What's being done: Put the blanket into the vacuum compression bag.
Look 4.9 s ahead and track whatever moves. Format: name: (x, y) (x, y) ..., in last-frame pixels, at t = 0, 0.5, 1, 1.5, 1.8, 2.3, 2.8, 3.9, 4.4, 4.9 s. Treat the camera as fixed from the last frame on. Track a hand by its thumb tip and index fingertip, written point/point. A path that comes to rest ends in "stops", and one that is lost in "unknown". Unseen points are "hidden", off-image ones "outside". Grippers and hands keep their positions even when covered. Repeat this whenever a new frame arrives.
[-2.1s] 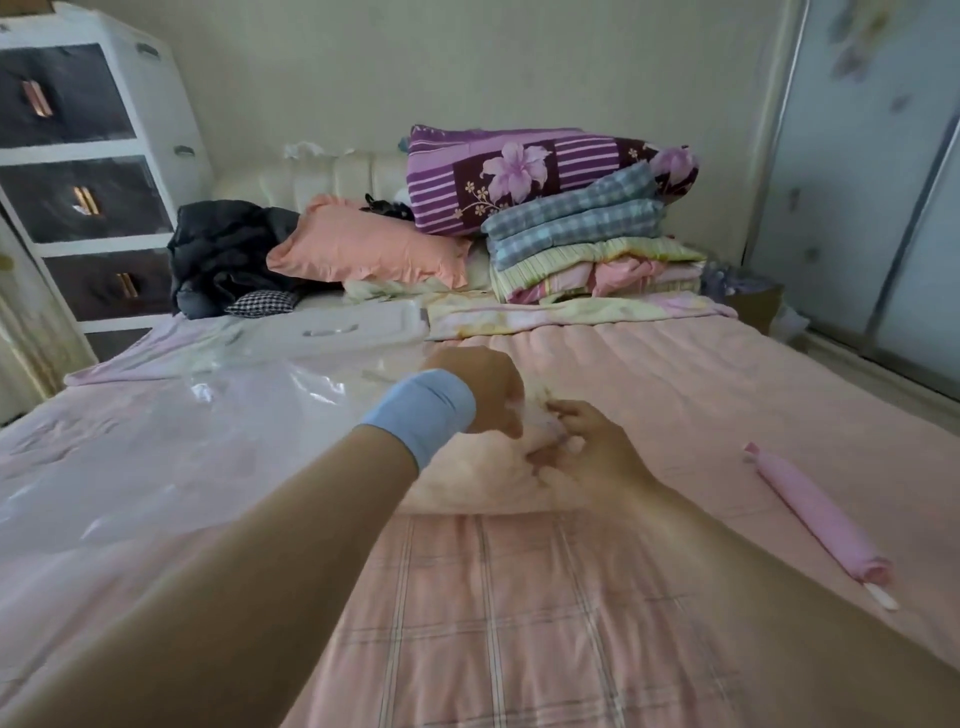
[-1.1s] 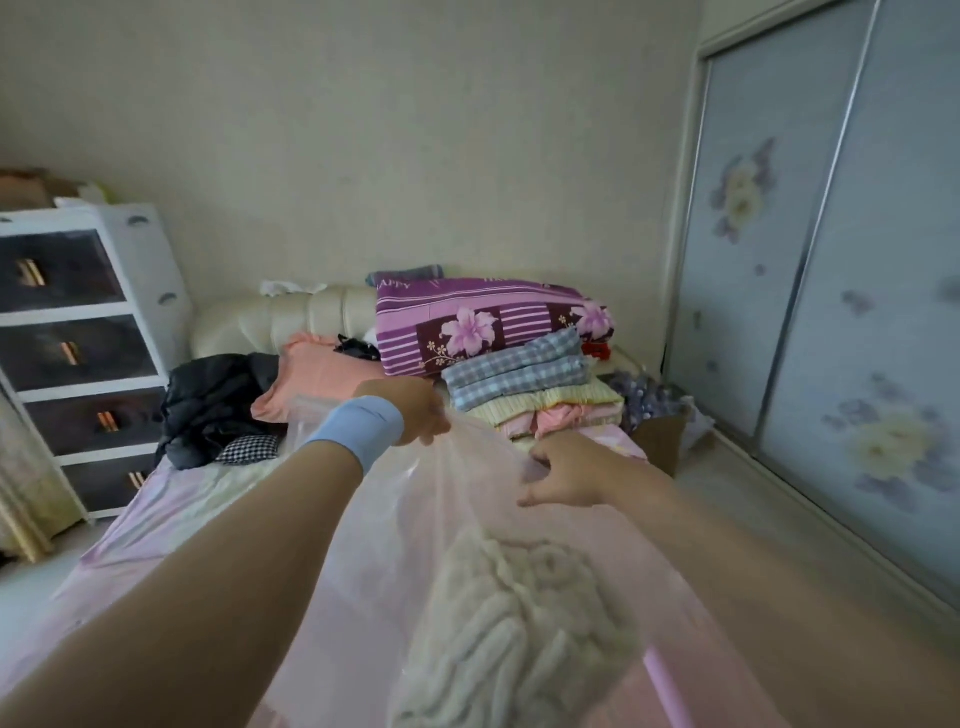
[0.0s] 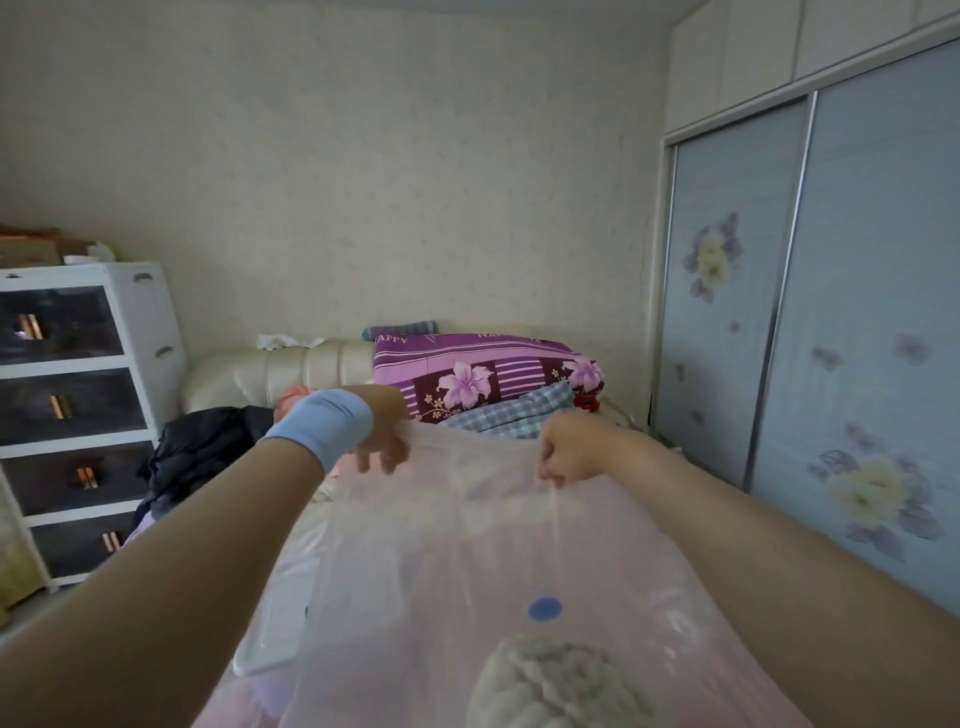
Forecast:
clear vacuum bag with blue valve: (495, 585) (463, 590) (457, 600) (460, 608) (464, 615) (449, 553) (509, 713) outside outside outside
folded cream blanket: (558, 691) (457, 690) (421, 691) (433, 708) (445, 708) (401, 611) (454, 708) outside outside outside
left hand: (386, 466)/(393, 466) (397, 519)/(402, 513) (423, 514)/(418, 509) (422, 515)/(424, 516) (380, 580)/(388, 586) (381, 490)/(383, 491) outside outside outside/(401, 695) outside
right hand: (547, 470)/(549, 480) (486, 460)/(486, 463) (459, 445)/(459, 456) (467, 472)/(458, 478) (492, 481)/(485, 491) (502, 459)/(485, 464) (576, 723)/outside outside/(513, 723) outside/(449, 717) outside

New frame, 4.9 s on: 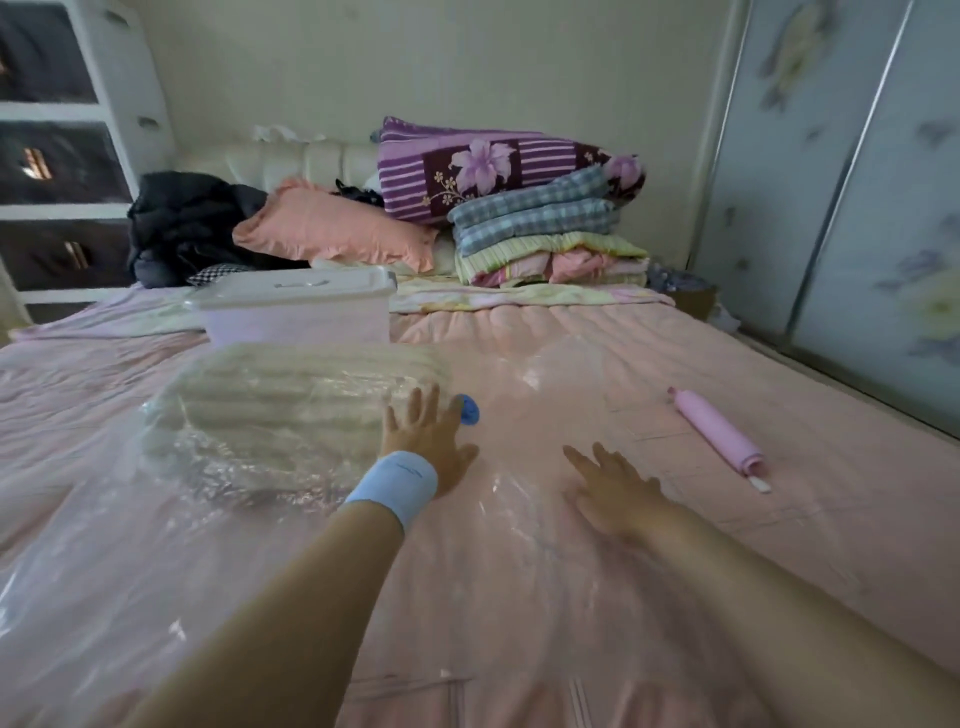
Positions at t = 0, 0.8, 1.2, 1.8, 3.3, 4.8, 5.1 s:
clear vacuum bag with blue valve: (375, 503) (398, 513) (365, 481) (348, 490) (439, 450) (499, 435) (495, 445)
folded cream blanket: (293, 420) (310, 431) (304, 413) (315, 426) (469, 369) (499, 348) (499, 348)
left hand: (474, 441)/(457, 390) (546, 518)/(533, 468) (386, 380)/(394, 368) (352, 426)/(274, 376) (490, 420)/(455, 369) (487, 471)/(462, 434) (525, 511)/(479, 471)
right hand: (567, 485)/(569, 446) (610, 562)/(593, 523) (486, 419)/(471, 410) (363, 377)/(391, 365) (504, 400)/(508, 362) (536, 499)/(549, 448) (575, 514)/(574, 479)

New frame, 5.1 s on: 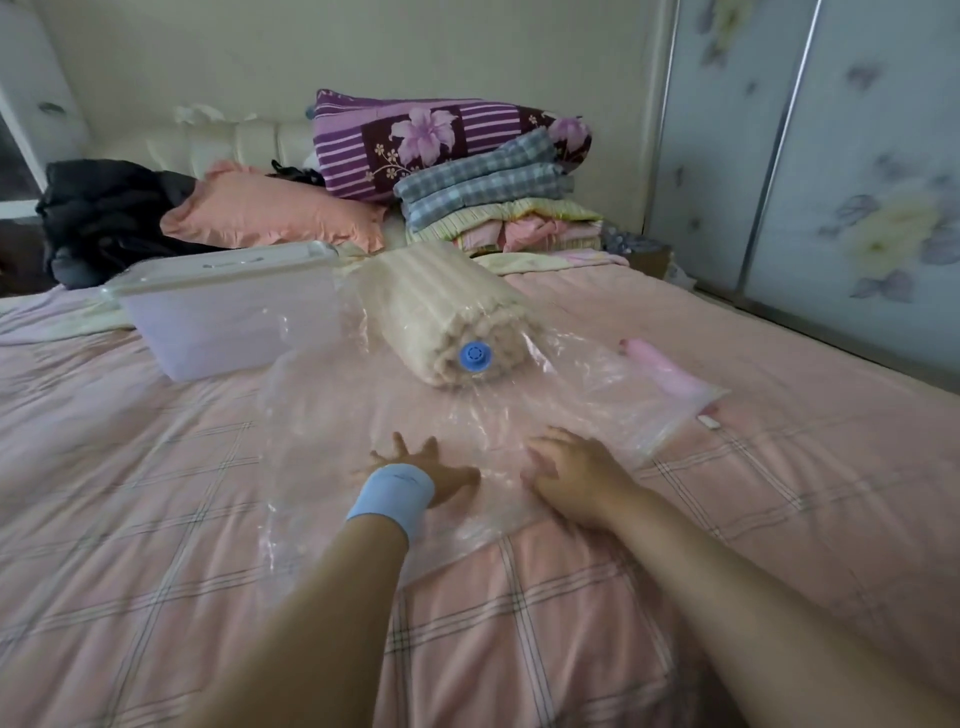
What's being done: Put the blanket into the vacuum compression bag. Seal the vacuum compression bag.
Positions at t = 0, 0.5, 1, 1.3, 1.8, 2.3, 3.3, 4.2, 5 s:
clear vacuum bag with blue valve: (442, 408) (433, 419) (436, 423) (443, 414) (443, 414) (443, 414) (442, 424) (430, 423) (437, 415)
small white sealing clip: (708, 422) hidden hidden hidden (461, 474) (385, 512) (208, 603) (175, 601) (254, 571)
left hand: (475, 469)/(428, 437) (639, 460)/(622, 414) (633, 463)/(621, 427) (581, 453)/(591, 434) (443, 463)/(451, 466) (322, 528)/(326, 490) (204, 600)/(223, 597) (197, 587)/(192, 594) (260, 569)/(279, 558)
right hand: (524, 466)/(524, 433) (715, 431)/(707, 417) (697, 442)/(689, 438) (615, 452)/(603, 445) (448, 478)/(455, 466) (320, 519)/(312, 492) (315, 581)/(291, 577) (286, 547)/(277, 583) (275, 550)/(280, 590)

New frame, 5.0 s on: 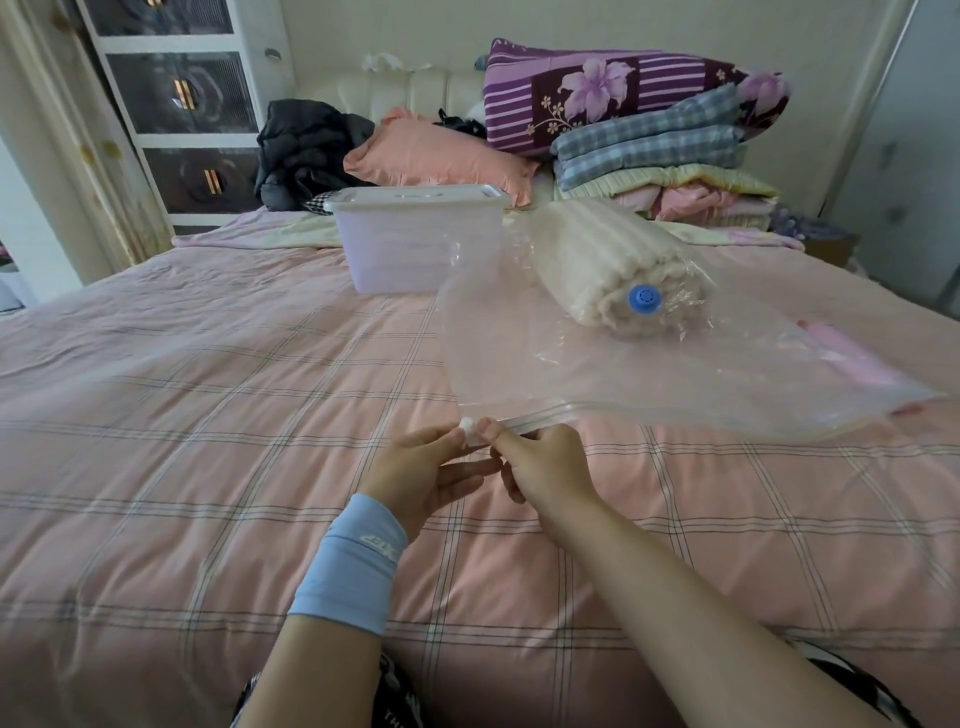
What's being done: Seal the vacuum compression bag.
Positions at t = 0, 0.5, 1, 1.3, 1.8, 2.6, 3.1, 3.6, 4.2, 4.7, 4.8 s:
small white sealing clip: (468, 429) (466, 423) (470, 434) (470, 435) (483, 435) (492, 436) (482, 446) (481, 451) hidden hidden hidden
left hand: (467, 432)/(482, 427) (474, 427)/(481, 429) (476, 436)/(479, 441) (475, 439)/(480, 443) (482, 442)/(485, 442) (492, 443)/(495, 451) (476, 445)/(476, 448) (472, 449)/(473, 456) stops
right hand: (482, 419)/(484, 451) (490, 407)/(486, 444) (487, 427)/(481, 456) (485, 431)/(481, 457) (495, 425)/(491, 449) (503, 426)/(504, 462) (478, 445)/(476, 463) (483, 447)/(480, 462) (483, 456)/(481, 464) (484, 440)/(480, 460) (480, 443)/(478, 463)

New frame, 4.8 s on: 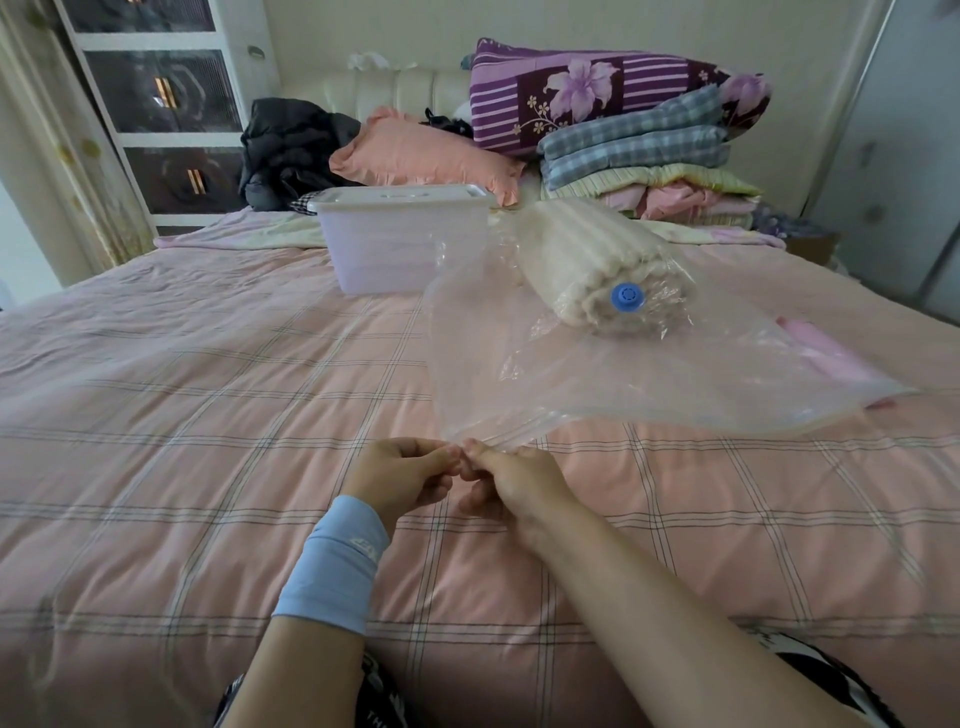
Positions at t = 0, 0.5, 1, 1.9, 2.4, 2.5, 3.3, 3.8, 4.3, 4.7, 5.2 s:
clear vacuum bag with blue valve: (603, 342) (602, 341) (600, 343) (597, 343) (597, 345) (593, 344) (578, 344) (571, 345) (569, 342) (568, 345) (578, 341)
left hand: (457, 452)/(459, 458) (454, 449)/(452, 455) (467, 446)/(470, 455) (480, 419)/(488, 433) (490, 436)/(495, 444) (481, 432)/(487, 438) (517, 421)/(522, 431) (483, 421)/(487, 428) (560, 404)/(559, 419) (545, 415)/(543, 422) (607, 388)/(608, 411)
right hand: (463, 442)/(461, 462) (498, 434)/(497, 441) (476, 441)/(474, 459) (514, 422)/(511, 427) (531, 430)/(529, 441) (544, 427)/(543, 435) (525, 420)/(522, 428) (561, 423)/(562, 424) (561, 411)/(561, 415) (591, 419)/(590, 422) (630, 408)/(628, 416)

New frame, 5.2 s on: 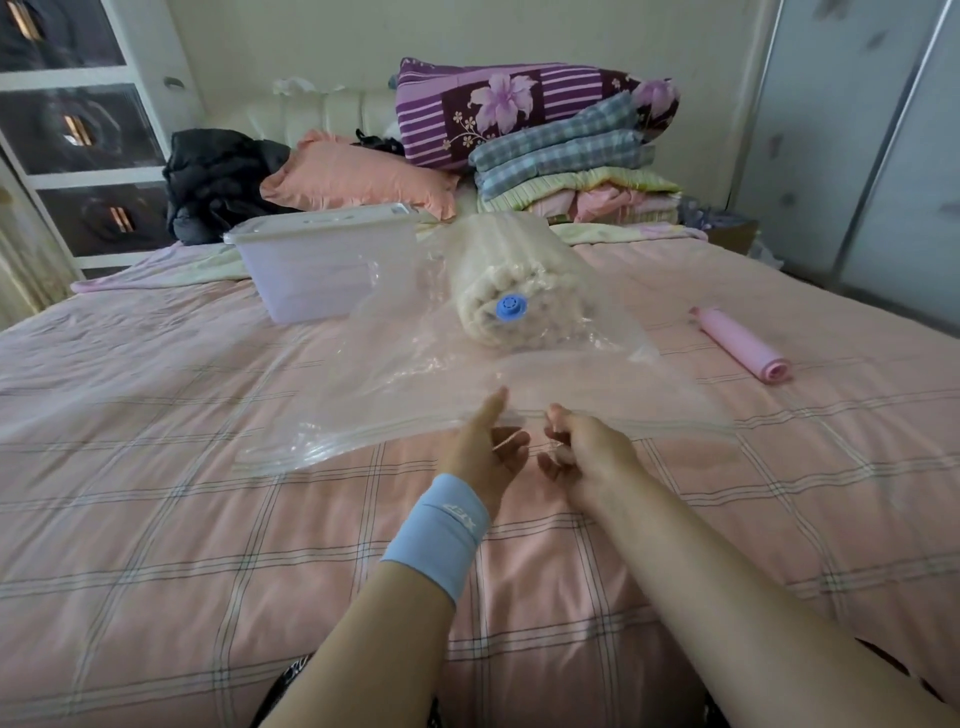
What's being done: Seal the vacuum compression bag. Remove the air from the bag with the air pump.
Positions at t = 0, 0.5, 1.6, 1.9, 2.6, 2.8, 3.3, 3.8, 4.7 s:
clear vacuum bag with blue valve: (483, 353) (482, 358) (488, 361) (487, 363) (478, 359) (479, 363) (474, 371) (468, 375) (446, 418)
folded cream blanket: (513, 279) (513, 279) (513, 279) (513, 279) (513, 279) (513, 279) (513, 279) (513, 279) (516, 299)
small white sealing clip: hidden hidden hidden hidden (713, 431) (690, 428) (709, 410) (725, 395) (725, 395)
left hand: (513, 396)/(517, 418) (538, 415)/(537, 420) (617, 420)/(611, 427) (669, 416)/(665, 433) (640, 427)/(638, 427) (668, 434)/(674, 456) (622, 437)/(606, 390) (565, 398)/(575, 365) (504, 452)/(475, 444)
right hand: (542, 413)/(540, 420) (585, 413)/(586, 420) (671, 419)/(675, 420) (672, 427)/(667, 432) (707, 422)/(703, 429) (688, 422)/(684, 424) (737, 395)/(723, 405) (629, 404)/(619, 374) (555, 427)/(579, 438)

